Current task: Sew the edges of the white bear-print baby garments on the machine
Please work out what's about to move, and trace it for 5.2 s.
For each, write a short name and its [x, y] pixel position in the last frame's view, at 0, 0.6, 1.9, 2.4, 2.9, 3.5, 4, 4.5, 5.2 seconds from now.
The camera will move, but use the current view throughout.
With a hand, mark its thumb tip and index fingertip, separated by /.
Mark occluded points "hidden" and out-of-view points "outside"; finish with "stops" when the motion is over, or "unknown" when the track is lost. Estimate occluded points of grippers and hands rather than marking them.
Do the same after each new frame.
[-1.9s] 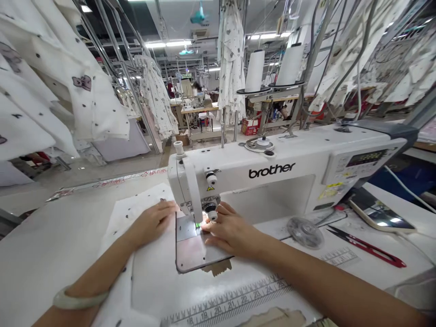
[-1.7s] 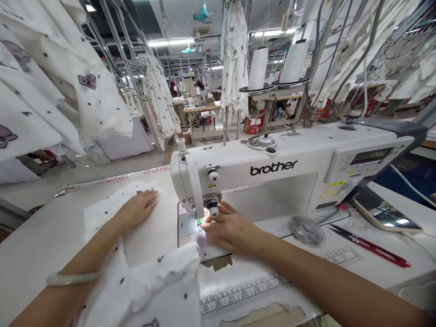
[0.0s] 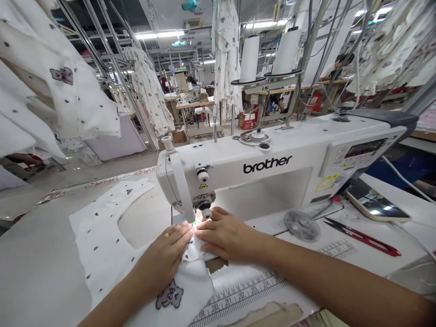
small white ruffled bear-print garment piece: [146, 268] [148, 266] [145, 254] [144, 276] [144, 304] [155, 289] [154, 292] [167, 285] [170, 283]
left hand: [182, 245]/[199, 229] [183, 247]/[201, 233] [175, 230]/[193, 222] unknown
right hand: [202, 250]/[199, 241] [203, 254]/[202, 244] [202, 244]/[203, 235] [198, 258]/[194, 244] [196, 307]/[183, 282] [197, 256]/[193, 243] [198, 238]/[198, 227] [200, 245]/[189, 234] [201, 248]/[191, 236]

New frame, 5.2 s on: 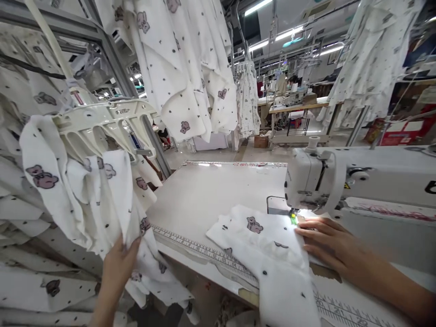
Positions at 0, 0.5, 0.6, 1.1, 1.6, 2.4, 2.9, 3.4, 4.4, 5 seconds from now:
large white bear-print garment panel: [126, 223] [151, 231] [158, 233] [211, 251] [219, 245] [243, 242] [249, 229] [255, 225] [254, 223] [250, 221]
right hand: [306, 248]/[293, 232] [309, 246]/[295, 235] [305, 269]/[287, 246] [275, 269]/[261, 234] [261, 271]/[247, 230] [342, 318]/[304, 250] [305, 250]/[304, 251] [306, 246]/[303, 244] [309, 243]/[298, 235] [309, 254]/[304, 257]

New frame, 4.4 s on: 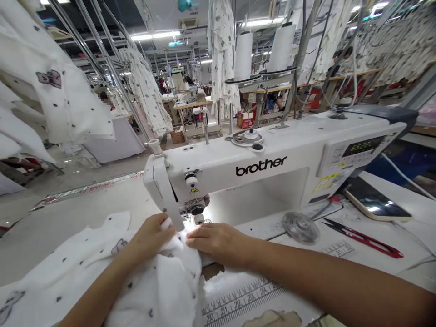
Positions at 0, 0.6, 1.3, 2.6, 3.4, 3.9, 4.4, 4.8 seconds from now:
large white bear-print garment panel: [126, 277] [119, 279] [112, 285] [117, 281] [105, 293] [110, 283] [115, 281] [115, 283]
left hand: [178, 227]/[168, 234] [178, 240]/[176, 244] [181, 237]/[181, 239] unknown
right hand: [195, 249]/[186, 247] [197, 262]/[195, 268] [194, 259]/[192, 254] [195, 249]/[195, 239] outside [201, 295]/[203, 295] [199, 275]/[206, 276] [205, 286]/[211, 280]

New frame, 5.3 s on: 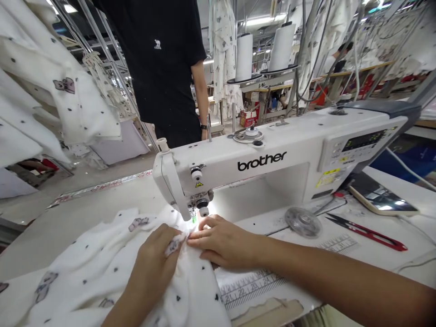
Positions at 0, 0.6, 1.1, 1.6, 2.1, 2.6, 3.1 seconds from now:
large white bear-print garment panel: [126, 271] [126, 268] [128, 268] [128, 266] [131, 266] [131, 263] [116, 251]
left hand: [179, 242]/[183, 240] [183, 239]/[194, 236] [186, 234]/[193, 234] [177, 257]/[199, 241] [183, 244]/[203, 239] [180, 254]/[201, 240] [189, 241]/[199, 228]
right hand: [200, 258]/[189, 250] [202, 245]/[204, 247] [203, 245]/[194, 242] [204, 251]/[213, 252] [204, 246]/[210, 247] [203, 239]/[201, 236] [207, 232]/[201, 231]

